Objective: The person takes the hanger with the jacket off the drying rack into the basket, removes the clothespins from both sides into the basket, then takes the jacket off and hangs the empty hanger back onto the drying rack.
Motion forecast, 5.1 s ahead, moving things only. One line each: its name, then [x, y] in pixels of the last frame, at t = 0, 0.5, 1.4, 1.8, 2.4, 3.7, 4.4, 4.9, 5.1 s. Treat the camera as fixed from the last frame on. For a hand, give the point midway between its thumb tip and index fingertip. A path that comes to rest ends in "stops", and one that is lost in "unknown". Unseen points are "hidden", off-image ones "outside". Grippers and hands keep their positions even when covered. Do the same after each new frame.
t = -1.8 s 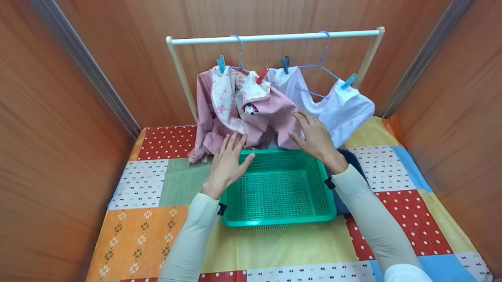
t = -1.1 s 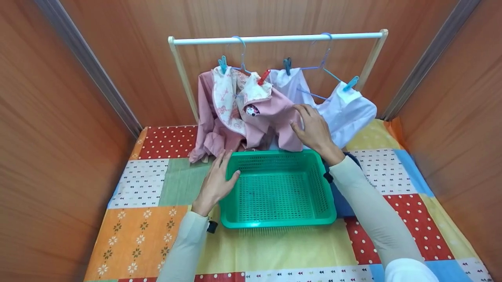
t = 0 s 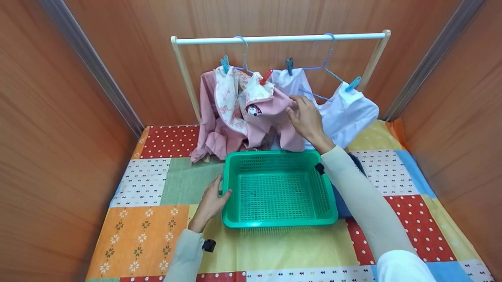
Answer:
pink jacket with floral lining: [247, 111] [247, 111] [248, 112] [247, 112] [247, 111] [246, 108] [250, 111] [255, 115] [258, 117]
blue wire hanger: [246, 70] [246, 70] [245, 70] [245, 70] [246, 69] [244, 61] [249, 64] [259, 72] [264, 75]
red clothespin: [266, 77] [266, 77] [266, 77] [266, 77] [266, 78] [265, 69] [272, 73] [282, 81] [287, 83]
light blue clothespin: [225, 64] [225, 64] [225, 64] [225, 64] [225, 64] [222, 57] [227, 59] [237, 65] [241, 68]
right hand: [284, 103] [283, 99] [279, 97] [279, 98] [276, 97] [277, 89] [284, 94] [295, 100] [299, 104]

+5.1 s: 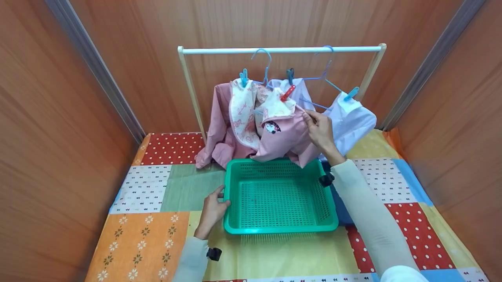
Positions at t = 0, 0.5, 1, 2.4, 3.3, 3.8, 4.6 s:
pink jacket with floral lining: [260, 125] [267, 130] [269, 132] [268, 149] [266, 156] stops
blue wire hanger: [266, 85] [273, 94] [276, 99] [279, 132] [275, 151] [277, 156] [279, 160]
red clothespin: [288, 92] [296, 102] [300, 108] [304, 136] [299, 153] [301, 158] [302, 161]
light blue clothespin: [244, 78] [252, 87] [254, 93] [254, 131] [250, 155] [253, 159] [255, 162]
left hand: [222, 193] [223, 193] [223, 192] [222, 193] [222, 193] [222, 193] [218, 179]
right hand: [299, 113] [308, 121] [312, 126] [318, 150] [315, 165] [314, 169] [313, 172]

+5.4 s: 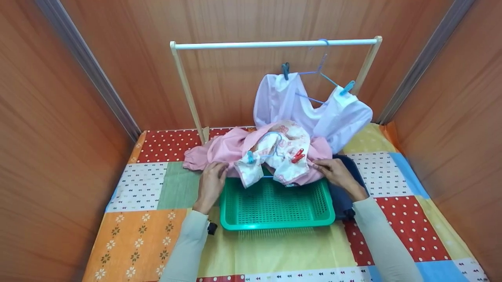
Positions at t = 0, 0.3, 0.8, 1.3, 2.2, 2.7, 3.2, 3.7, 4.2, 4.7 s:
red clothespin: [298, 156] [298, 157] [298, 157] [299, 156] [298, 157] [304, 154] [316, 150] [334, 153] [346, 166] [345, 183]
right hand: [309, 166] [309, 164] [304, 154] [300, 153] [298, 156] [306, 153] [316, 149] [328, 152] [340, 166] [338, 182]

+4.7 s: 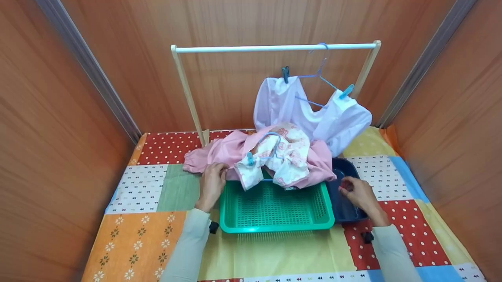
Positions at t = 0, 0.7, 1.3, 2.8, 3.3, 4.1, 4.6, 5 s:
red clothespin: [344, 186] [334, 189] stops
right hand: [338, 185] [338, 183] [337, 172] [285, 166] [261, 164] [246, 159] stops

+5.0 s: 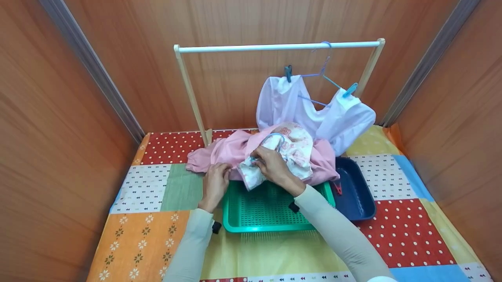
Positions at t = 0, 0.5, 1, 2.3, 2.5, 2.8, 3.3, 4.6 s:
light blue clothespin: [254, 160] [253, 161] [252, 162] [270, 161] [279, 159] [295, 160] [326, 163] [350, 184]
right hand: [248, 160] [248, 160] [250, 161] [266, 161] [274, 160] [289, 160] [321, 162] [344, 183]

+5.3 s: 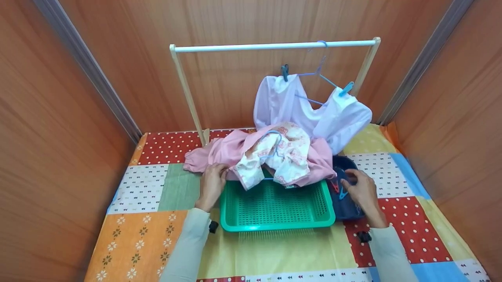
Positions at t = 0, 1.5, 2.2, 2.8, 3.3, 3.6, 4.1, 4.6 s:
right hand: [341, 175] [288, 151] [280, 155] [277, 157] [278, 157] [282, 158] [296, 158] [306, 159]

